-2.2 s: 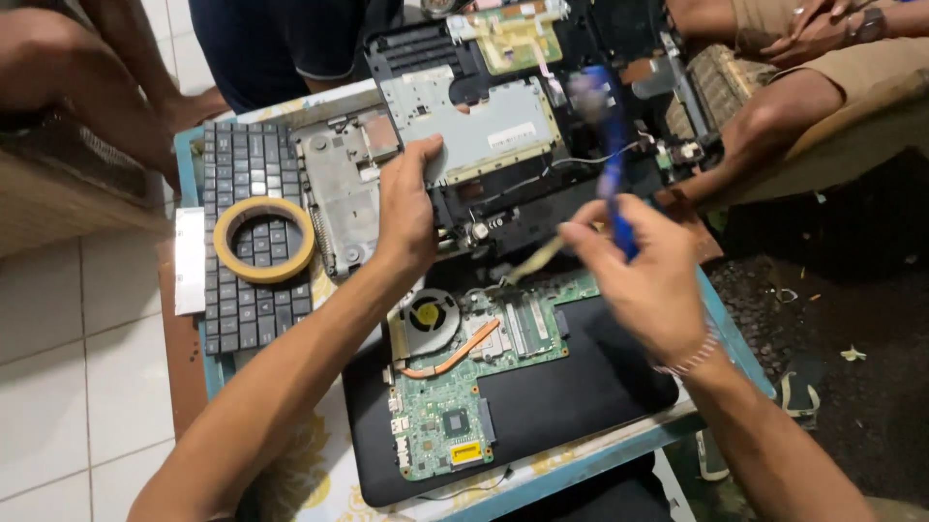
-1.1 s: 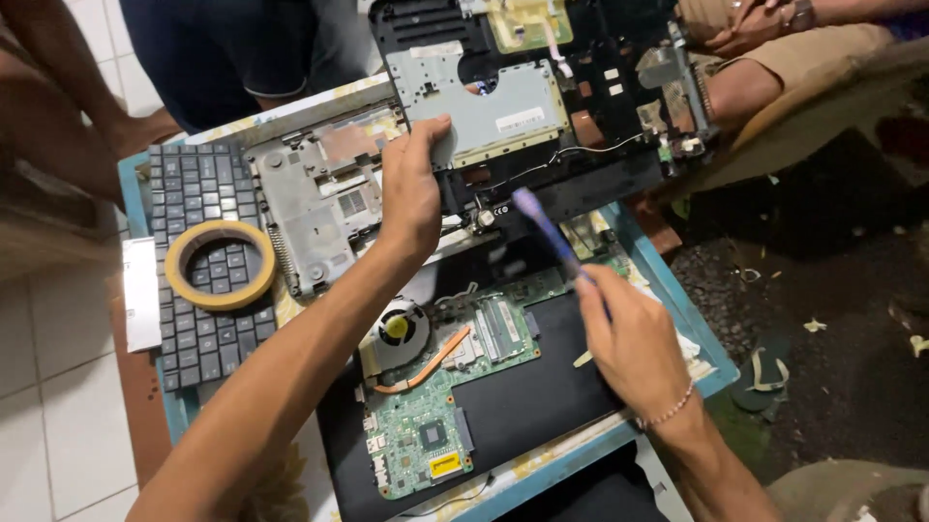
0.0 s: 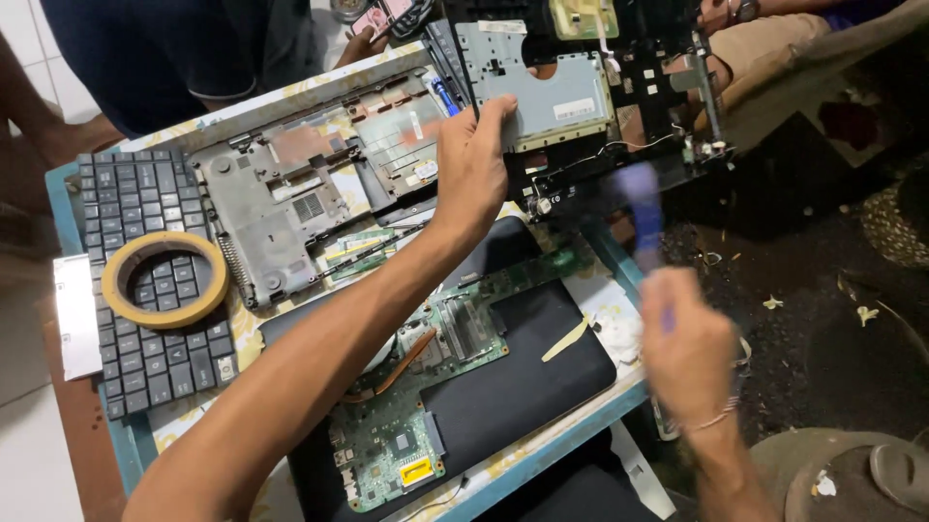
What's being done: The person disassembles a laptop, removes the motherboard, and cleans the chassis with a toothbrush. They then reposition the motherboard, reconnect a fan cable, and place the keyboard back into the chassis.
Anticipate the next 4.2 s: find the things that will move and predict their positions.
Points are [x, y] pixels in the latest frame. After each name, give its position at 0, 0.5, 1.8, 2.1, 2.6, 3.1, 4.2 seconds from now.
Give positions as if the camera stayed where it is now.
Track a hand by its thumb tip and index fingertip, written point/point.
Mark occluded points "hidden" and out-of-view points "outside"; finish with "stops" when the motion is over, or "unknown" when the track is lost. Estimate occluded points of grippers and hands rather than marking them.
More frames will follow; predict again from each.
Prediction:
blue toothbrush: [650, 246] [690, 250] [601, 247] [576, 265] [657, 256] [619, 294] [697, 292]
black laptop top cover with metal plate: [584, 87] [601, 95] [607, 115] [604, 118] [574, 149] [579, 171] [565, 155]
left hand: [505, 98]/[517, 143] [525, 108]/[517, 161] [522, 118]/[521, 168] [506, 124]/[503, 164] [448, 141]/[452, 156] [428, 153]/[440, 149] [419, 141]/[428, 139]
right hand: [650, 289]/[649, 291] [691, 280]/[691, 289] [608, 282]/[614, 291] [597, 298]/[602, 305] [633, 309]/[639, 330] [638, 331]/[638, 332] [690, 323]/[693, 336]

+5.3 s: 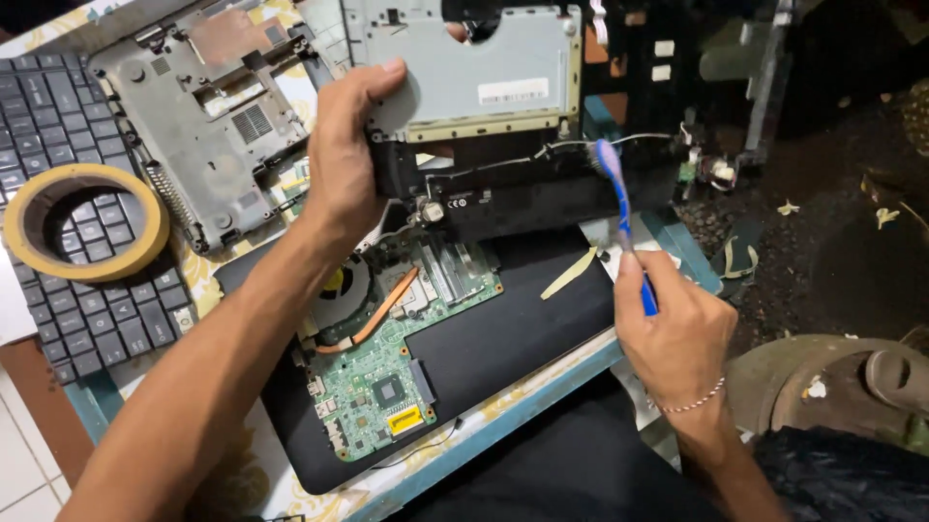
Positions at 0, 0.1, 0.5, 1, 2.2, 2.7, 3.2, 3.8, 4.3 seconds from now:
blue toothbrush: [626, 228] [670, 217] [681, 212] [697, 215] [758, 205] [700, 203] [789, 182] [648, 176] [640, 174]
black laptop top cover with metal plate: [559, 80] [552, 77] [542, 73] [561, 65] [560, 64] [549, 58] [463, 117] [412, 216] [417, 226]
left hand: [381, 81]/[392, 84] [366, 77]/[385, 76] [364, 79]/[377, 78] [413, 96]/[419, 61] [413, 64]/[410, 145] [414, 73]/[412, 143] [255, 149]/[287, 142] [235, 254]/[240, 297] [265, 236]/[216, 296]
right hand: [639, 258]/[636, 259] [667, 251]/[666, 259] [669, 254]/[665, 267] [695, 247]/[695, 257] [751, 234]/[756, 238] [714, 230]/[721, 226] [761, 207]/[734, 230] [620, 227]/[614, 235] [653, 231]/[642, 222]

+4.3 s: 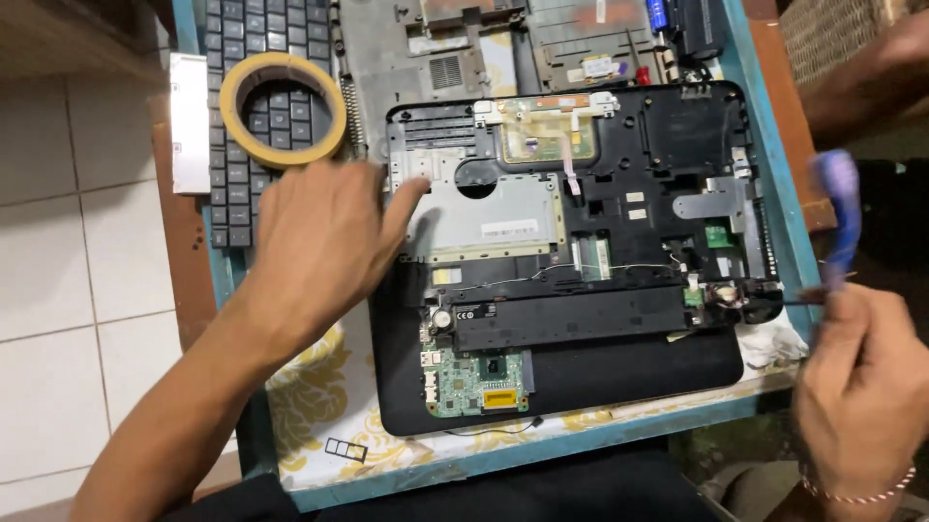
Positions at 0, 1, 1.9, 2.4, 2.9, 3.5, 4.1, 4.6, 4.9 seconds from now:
blue toothbrush: [840, 239] [905, 306] [910, 325] [796, 362] [701, 322] [707, 312] [760, 269] [752, 263] [775, 239]
black laptop top cover with metal plate: [581, 215] [568, 219] [574, 211] [566, 211] [568, 214] [563, 195] stops
left hand: [425, 173]/[358, 217] [506, 127]/[472, 97] [499, 112]/[478, 73] [488, 114]/[466, 82] [487, 115]/[465, 85] [476, 106]/[450, 80] [477, 106]/[448, 84] stops
right hand: [829, 307]/[815, 291] [837, 333]/[855, 324] [869, 355]/[875, 349] [753, 377]/[756, 342] [720, 356]/[707, 321] [715, 347]/[704, 301] [745, 321]/[751, 308] [716, 300]/[747, 277] [716, 291]/[742, 265]

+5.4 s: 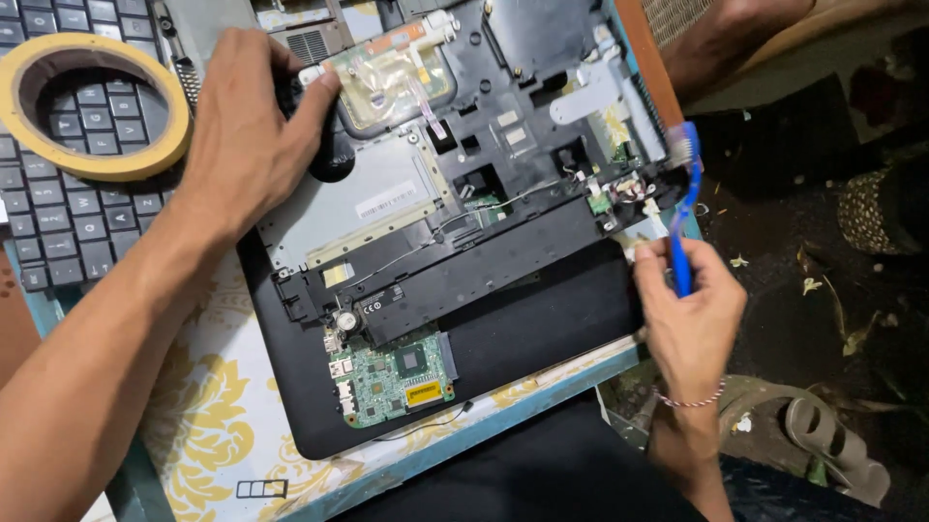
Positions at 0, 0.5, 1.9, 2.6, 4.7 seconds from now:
blue toothbrush: [682, 210] [736, 234] [613, 298] [665, 276] [436, 243]
black laptop top cover with metal plate: [462, 167] [475, 167] [448, 187] [449, 177] [251, 96]
green motherboard with fan: [388, 376] [388, 376] [388, 376] [388, 376] [422, 313]
left hand: [325, 74]/[286, 68] [329, 68]/[292, 55] [344, 84]/[304, 23] [343, 75]/[299, 59] [46, 8]/[14, 21]
right hand: [641, 254]/[649, 249] [685, 273]/[699, 266] [648, 325]/[647, 307] [684, 303]/[688, 284] [474, 318]/[453, 242]

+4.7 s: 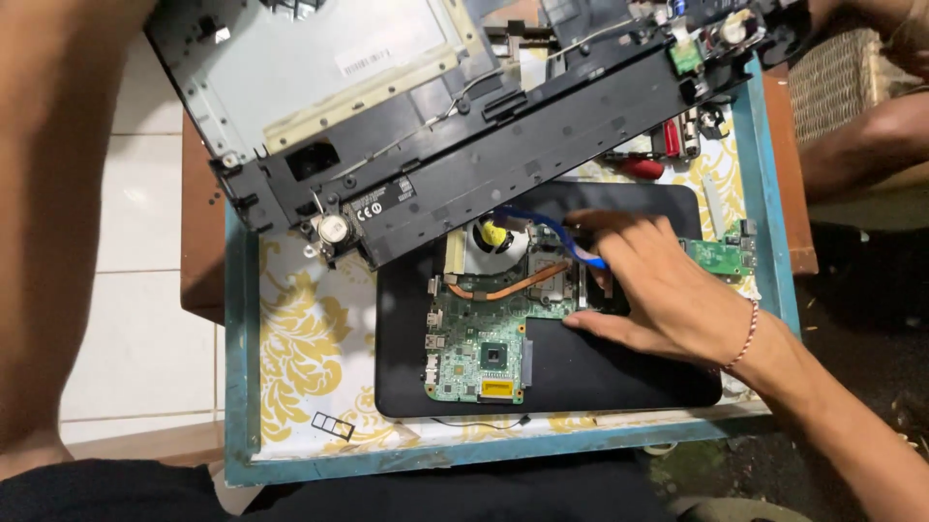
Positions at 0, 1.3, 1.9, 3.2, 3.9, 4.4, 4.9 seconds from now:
blue toothbrush: [563, 236] hidden hidden [816, 154] [780, 230] [606, 228] [610, 217]
black laptop top cover with metal plate: [450, 65] [473, 112] [526, 186] [575, 265] [562, 303] [549, 310] [528, 321]
green motherboard with fan: [530, 297] [811, 238] [756, 228] [750, 208] [616, 261] [518, 285] [503, 283]
left hand: outside [336, 123]/[362, 163] [424, 259]/[395, 298] [421, 160]/[389, 167] [424, 243]/[377, 264] [412, 198]/[408, 215] [421, 207]/[404, 225]
right hand: [577, 319]/[581, 240] [914, 310]/[883, 282] [798, 324]/[847, 184] [811, 293]/[748, 236] [661, 318]/[736, 244] [557, 344]/[576, 218] [560, 337]/[567, 225]

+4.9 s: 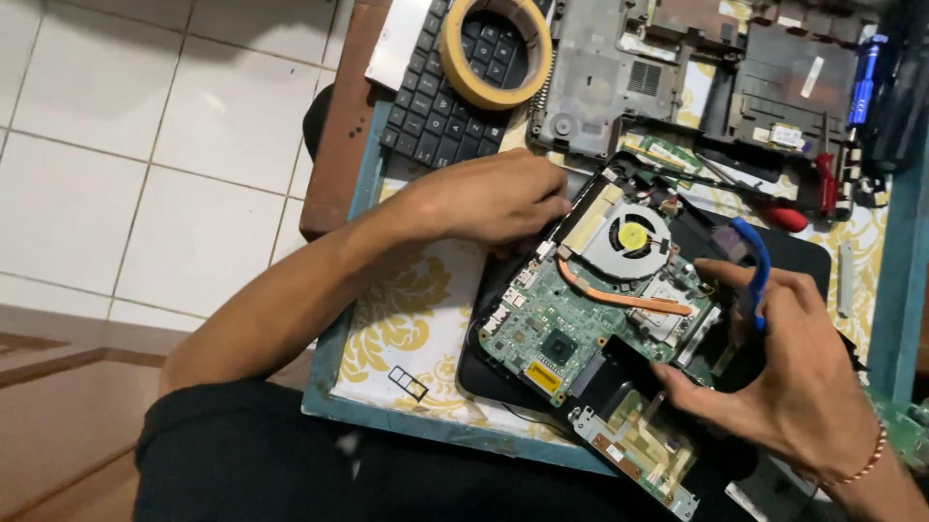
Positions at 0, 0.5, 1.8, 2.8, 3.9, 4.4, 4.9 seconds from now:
blue toothbrush: [762, 273] [723, 278] outside [925, 329] [831, 221] [766, 194] [753, 194]
black laptop top cover with metal plate: [660, 355] [653, 350] [653, 351] [659, 346] [638, 335] stops
green motherboard with fan: [631, 307] [616, 301] [629, 315] [630, 315] [591, 311] stops
left hand: [562, 207]/[533, 220] [559, 199]/[535, 213] [571, 257]/[503, 251] [573, 263]/[502, 267] [579, 210]/[576, 204] [563, 207]/[560, 205] [558, 210]/[556, 206]
right hand: [662, 376]/[708, 267] [636, 357]/[688, 269] [846, 381]/[874, 416] [821, 360]/[861, 380] [751, 275]/[788, 289] [709, 243]/[730, 252] [698, 243]/[720, 243]

